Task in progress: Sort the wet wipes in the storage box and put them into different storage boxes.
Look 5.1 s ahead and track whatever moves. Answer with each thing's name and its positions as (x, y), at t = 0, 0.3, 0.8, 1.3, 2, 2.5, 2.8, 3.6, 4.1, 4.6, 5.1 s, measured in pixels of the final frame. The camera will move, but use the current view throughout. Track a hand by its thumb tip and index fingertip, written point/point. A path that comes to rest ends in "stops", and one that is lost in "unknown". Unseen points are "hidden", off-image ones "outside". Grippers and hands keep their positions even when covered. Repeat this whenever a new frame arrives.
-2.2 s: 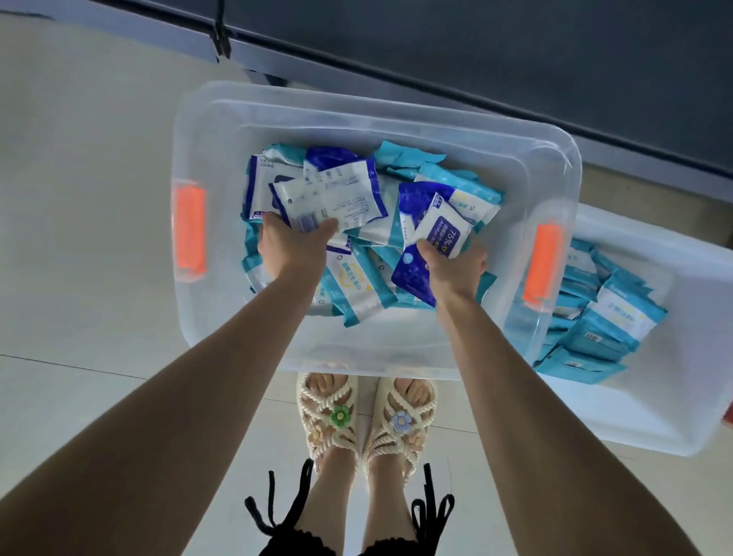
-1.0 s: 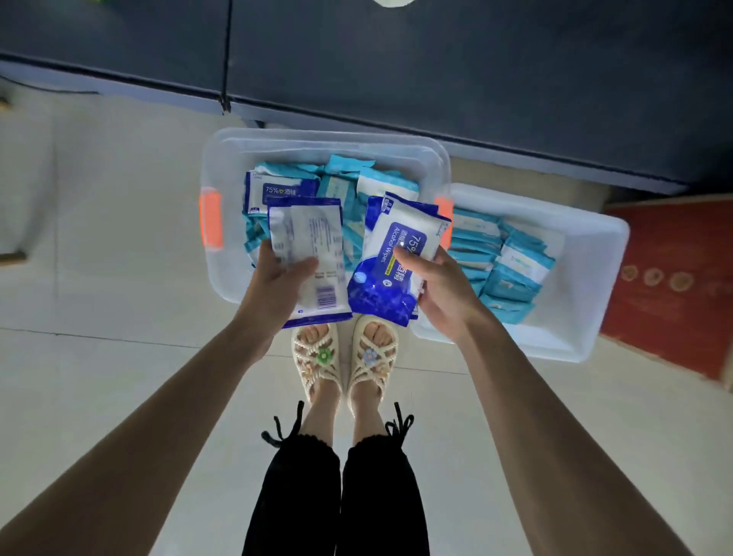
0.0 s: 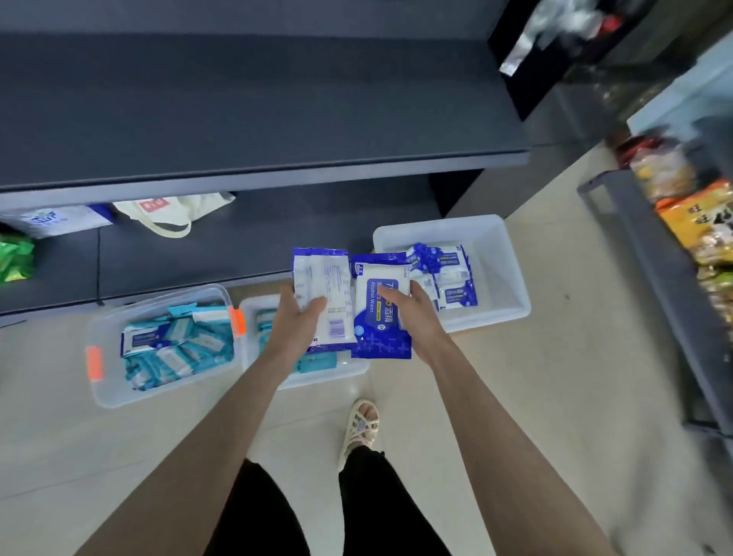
blue and white alcohol wipe packs: (323, 298) (404, 281) (448, 265) (423, 268) (409, 269) (406, 275) (406, 275) hidden hidden hidden hidden
blue and white alcohol wipe packs: (381, 306) (460, 291) (507, 259) (465, 256) (445, 259) (455, 254) (455, 254) hidden hidden hidden hidden
teal wet wipe packs: hidden hidden hidden hidden hidden hidden (205, 342) (205, 342) (205, 342) (199, 349) (187, 352)
left hand: (321, 294)/(309, 286) (411, 271)/(392, 262) (458, 255)/(443, 254) (430, 259)/(420, 251) (414, 260)/(408, 244) (407, 246)/(399, 235) (354, 260)/(344, 247) (151, 363)/(147, 359) (163, 358)/(151, 362) (170, 359)/(155, 360) (164, 357)/(161, 357)
right hand: (377, 285)/(386, 282) (457, 269)/(464, 265) (501, 251)/(512, 245) (467, 258)/(469, 252) (445, 257)/(438, 244) (435, 242)/(431, 237) (389, 246)/(384, 237) (191, 335)/(195, 329) (189, 342)/(199, 333) (190, 343)/(196, 341) (180, 346)/(185, 343)

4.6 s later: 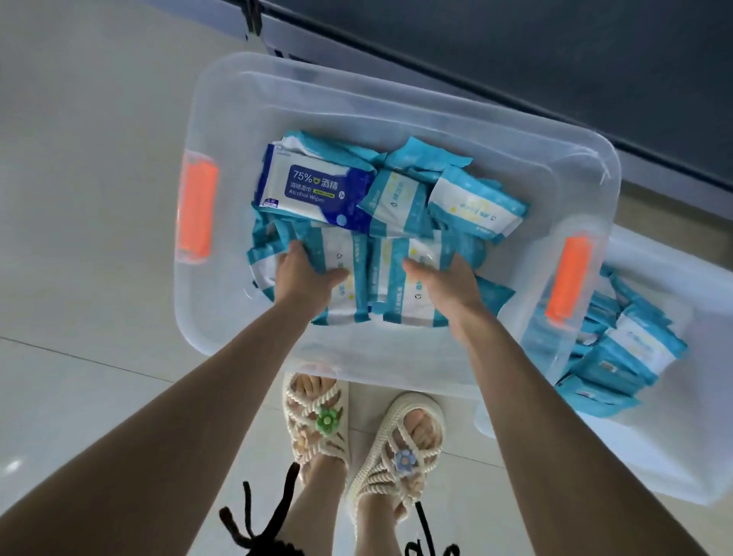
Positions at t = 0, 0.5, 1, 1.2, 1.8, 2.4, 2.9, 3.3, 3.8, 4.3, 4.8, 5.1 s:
teal wet wipe packs: (338, 275) (332, 274) (381, 349) (483, 398) (630, 403) (570, 353) (581, 368) stops
teal wet wipe packs: (412, 279) (391, 276) (505, 346) (605, 397) (701, 431) (616, 364) (622, 373) (628, 381) stops
teal wet wipe packs: hidden hidden hidden hidden (402, 275) (402, 275) (402, 275) (402, 275) (402, 275) (387, 271) (397, 236) (388, 220)
left hand: (348, 269)/(314, 252) (342, 265)/(331, 253) (396, 355)/(383, 308) (506, 403)/(473, 368) (631, 416)/(619, 384) (565, 349)/(580, 313) (661, 397)/(653, 342) (425, 340)/(415, 298) (323, 283)/(299, 254) (333, 257)/(287, 236) (315, 253)/(306, 243) (327, 243)/(301, 234)
right hand: (405, 259)/(414, 256) (387, 258)/(397, 255) (504, 347)/(499, 311) (611, 406)/(599, 369) (707, 438)/(729, 416) (629, 370)/(634, 330) (725, 390)/(712, 343) (544, 338)/(547, 288) (390, 286)/(410, 262) (377, 277)/(406, 263) (381, 208)/(388, 224) (393, 197)/(401, 200)

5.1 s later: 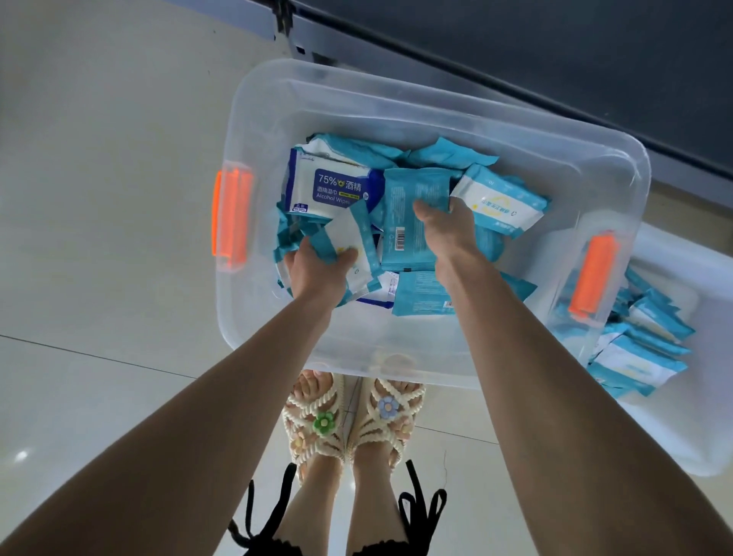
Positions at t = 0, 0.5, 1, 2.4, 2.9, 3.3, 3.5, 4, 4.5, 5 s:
teal wet wipe packs: (349, 250) (343, 270) (410, 348) (616, 326) (629, 335) (605, 339) stops
teal wet wipe packs: (413, 219) (424, 277) (512, 346) (644, 338) (659, 341) (659, 353) (659, 360) stops
teal wet wipe packs: (500, 201) (500, 201) (500, 201) (500, 201) (500, 201) (500, 201) (500, 201) (500, 201) (471, 253) (480, 222)
left hand: (353, 243)/(325, 234) (352, 267)/(333, 251) (426, 338)/(424, 315) (604, 321)/(616, 290) (615, 346)/(619, 309) (679, 374)/(659, 331) (560, 356)/(530, 321) (422, 239)/(395, 218) (405, 238)/(376, 202) (425, 221)/(407, 184)
right hand: (419, 196)/(425, 198) (422, 261)/(428, 261) (542, 336)/(523, 312) (674, 353)/(677, 322) (668, 364)/(672, 323) outside (679, 352)/(670, 307) (472, 234)/(496, 177) (454, 254)/(493, 194) (469, 222)/(481, 216)

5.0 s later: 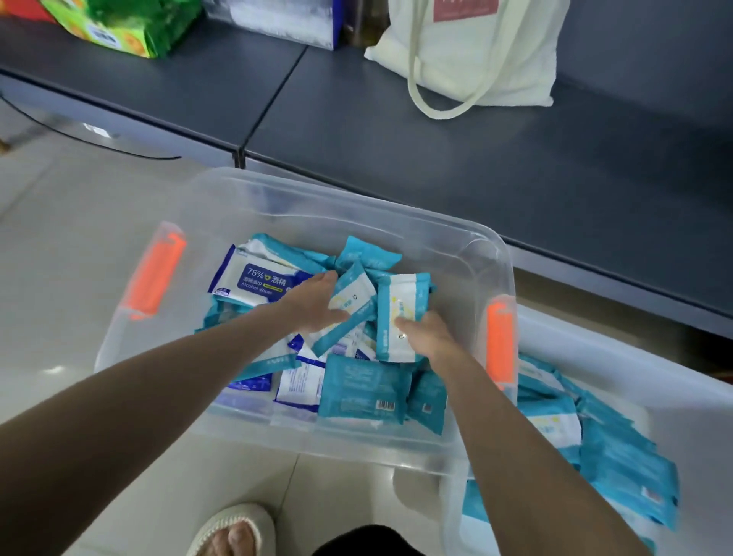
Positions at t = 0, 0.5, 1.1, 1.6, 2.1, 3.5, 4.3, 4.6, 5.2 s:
teal wet wipe packs: (346, 306) (337, 322) (375, 279) (604, 380) (559, 404) hidden hidden hidden (542, 434)
teal wet wipe packs: (402, 316) (392, 324) (457, 289) (668, 413) (652, 451) (632, 433) stops
teal wet wipe packs: hidden hidden hidden hidden hidden hidden (358, 308) (358, 308) (343, 319)
teal wet wipe packs: hidden hidden hidden hidden hidden hidden (397, 348) (392, 347) (390, 363)
left hand: (349, 312)/(335, 283) (355, 330)/(338, 282) (389, 268)/(398, 257) (616, 364)/(597, 338) (561, 392)/(569, 372) (322, 307)/(322, 284) (342, 354)/(331, 313) (335, 360)/(330, 306) (340, 319)/(328, 309)
right hand: (393, 318)/(408, 319) (368, 330)/(400, 313) (453, 273)/(449, 261) (657, 398)/(683, 372) (644, 440)/(641, 389) (404, 315)/(403, 297) (381, 320)/(386, 324) (364, 340)/(390, 332) (356, 368)/(389, 334)

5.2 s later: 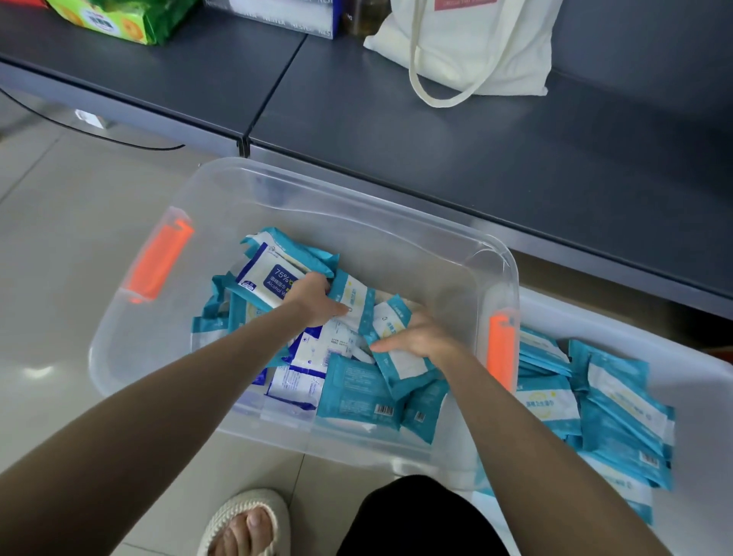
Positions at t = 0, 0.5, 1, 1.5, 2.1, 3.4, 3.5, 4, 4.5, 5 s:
teal wet wipe packs: (352, 303) (314, 262) (313, 261) (319, 253) (503, 284) (544, 389) stops
teal wet wipe packs: (397, 346) (373, 307) (375, 303) (409, 274) (563, 293) (630, 405) (633, 411) stops
teal wet wipe packs: (362, 392) (362, 392) (362, 392) (362, 392) (362, 392) (362, 392) (362, 392) (362, 392) (372, 351) (406, 331)
left hand: (347, 305)/(334, 295) (308, 273)/(292, 251) (307, 265)/(296, 239) (331, 269)/(332, 250) (506, 264)/(504, 226) (529, 286)/(533, 275) (457, 283)/(465, 275) (349, 346)/(364, 310) (337, 334)/(324, 330) (357, 331)/(357, 273)
right hand: (364, 352)/(393, 320) (354, 294)/(365, 293) (356, 292)/(372, 288) (399, 268)/(378, 260) (578, 300)/(564, 276) (576, 315)/(571, 291) (541, 302)/(532, 277) (372, 377)/(382, 335) (370, 354)/(383, 332) (407, 323)/(423, 323)

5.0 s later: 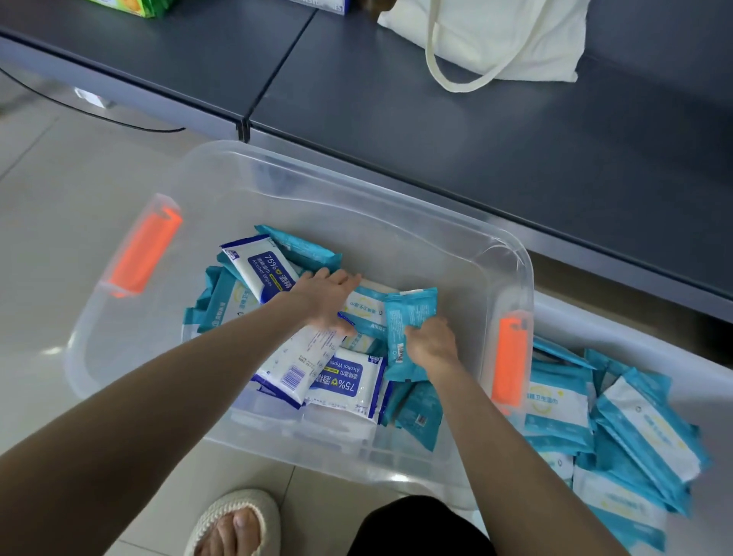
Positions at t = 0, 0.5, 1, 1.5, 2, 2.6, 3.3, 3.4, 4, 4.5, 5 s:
teal wet wipe packs: (366, 307) (365, 321) (351, 268) (426, 262) (565, 382) (544, 439) (565, 449) stops
teal wet wipe packs: (410, 332) (406, 331) (411, 297) (529, 286) (660, 433) (622, 445) (654, 459) stops
blue and white alcohol wipe pack: (265, 272) (265, 272) (265, 272) (265, 272) (265, 272) (265, 272) (265, 272) (265, 272) (272, 301) (301, 327) (304, 329)
blue and white alcohol wipe pack: (300, 361) (300, 361) (300, 361) (300, 361) (300, 361) (300, 361) (300, 361) (300, 361) (310, 367) (364, 342) (390, 306)
left hand: (358, 330)/(361, 269) (356, 335)/(344, 303) (360, 272)/(350, 255) (476, 259)/(459, 220) (612, 404)/(625, 362) (574, 441)/(584, 385) (427, 276)/(435, 244) (370, 276)/(377, 250) (284, 311)/(253, 257) (309, 322)/(303, 306) (313, 331)/(310, 312)
right hand: (411, 323)/(429, 324) (405, 331)/(408, 318) (407, 285)/(418, 275) (557, 274)/(557, 262) (697, 448)/(700, 420) (649, 457)/(630, 399) (517, 294)/(508, 257) (461, 286)/(454, 256) (311, 347)/(339, 322) (373, 332)/(379, 318) (395, 297)/(404, 298)

